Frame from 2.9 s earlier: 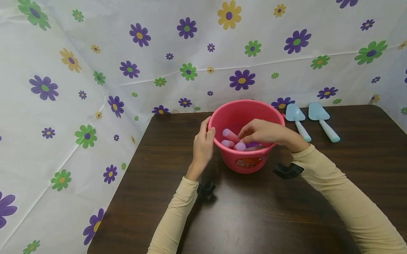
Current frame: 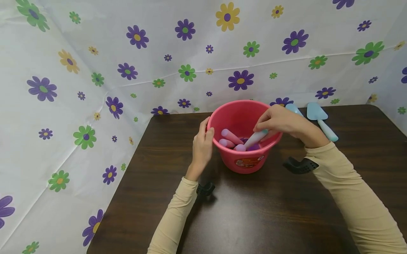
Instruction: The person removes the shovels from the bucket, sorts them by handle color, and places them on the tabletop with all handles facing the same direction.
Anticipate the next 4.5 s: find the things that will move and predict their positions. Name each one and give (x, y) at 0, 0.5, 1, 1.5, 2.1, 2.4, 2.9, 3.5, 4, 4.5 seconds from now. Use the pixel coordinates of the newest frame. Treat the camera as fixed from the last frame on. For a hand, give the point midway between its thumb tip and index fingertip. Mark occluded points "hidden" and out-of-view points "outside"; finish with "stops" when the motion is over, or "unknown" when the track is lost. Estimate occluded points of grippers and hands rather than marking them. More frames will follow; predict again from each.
light blue toy shovel: (251, 142) (252, 140) (252, 139) (254, 138) (260, 133) (263, 131) (266, 129) (272, 97) (283, 88) (281, 85)
right hand: (255, 130) (260, 126) (263, 122) (269, 118) (277, 111) (282, 106) (289, 103) (303, 90) (299, 92) (296, 97)

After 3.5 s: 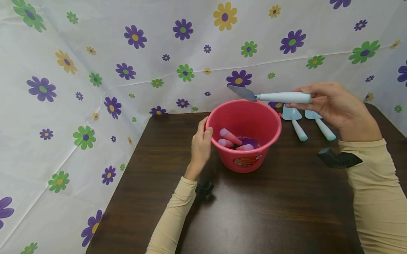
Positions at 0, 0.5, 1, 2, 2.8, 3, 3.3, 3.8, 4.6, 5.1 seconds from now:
light blue toy shovel: (270, 97) (280, 87) (278, 84) (292, 84) (291, 86) (291, 86) (292, 86) (293, 86) (296, 87) (299, 88)
right hand: (300, 89) (296, 91) (294, 96) (300, 96) (301, 97) (302, 97) (303, 98) (304, 98) (306, 100) (310, 100)

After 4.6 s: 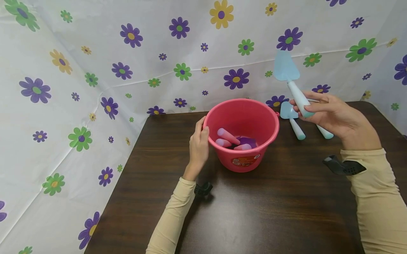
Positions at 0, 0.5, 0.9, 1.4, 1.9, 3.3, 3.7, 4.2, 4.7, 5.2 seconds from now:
light blue toy shovel: (293, 85) (296, 86) (302, 85) (306, 87) (310, 89) (322, 95) (323, 97) (330, 101) (336, 105) (338, 108)
right hand: (303, 98) (307, 98) (313, 97) (318, 99) (322, 100) (334, 108) (335, 109) (340, 114) (347, 117) (349, 120)

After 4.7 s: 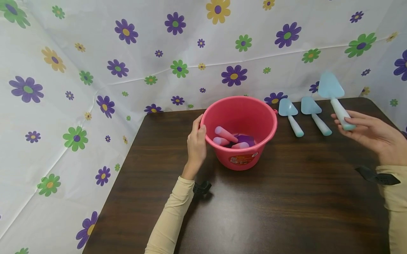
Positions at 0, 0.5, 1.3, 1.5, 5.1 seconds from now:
light blue toy shovel: (335, 102) (337, 105) (342, 109) (341, 110) hidden

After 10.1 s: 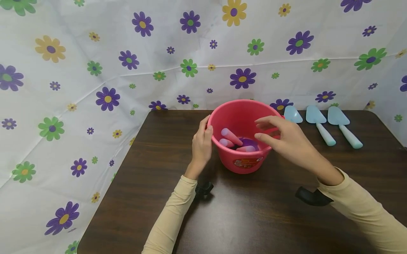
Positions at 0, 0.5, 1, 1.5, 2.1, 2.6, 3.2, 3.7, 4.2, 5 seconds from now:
right hand: (257, 131) (249, 137) (244, 147) (242, 149) (239, 149) (238, 151) (238, 152) (236, 154) (241, 155) (241, 154)

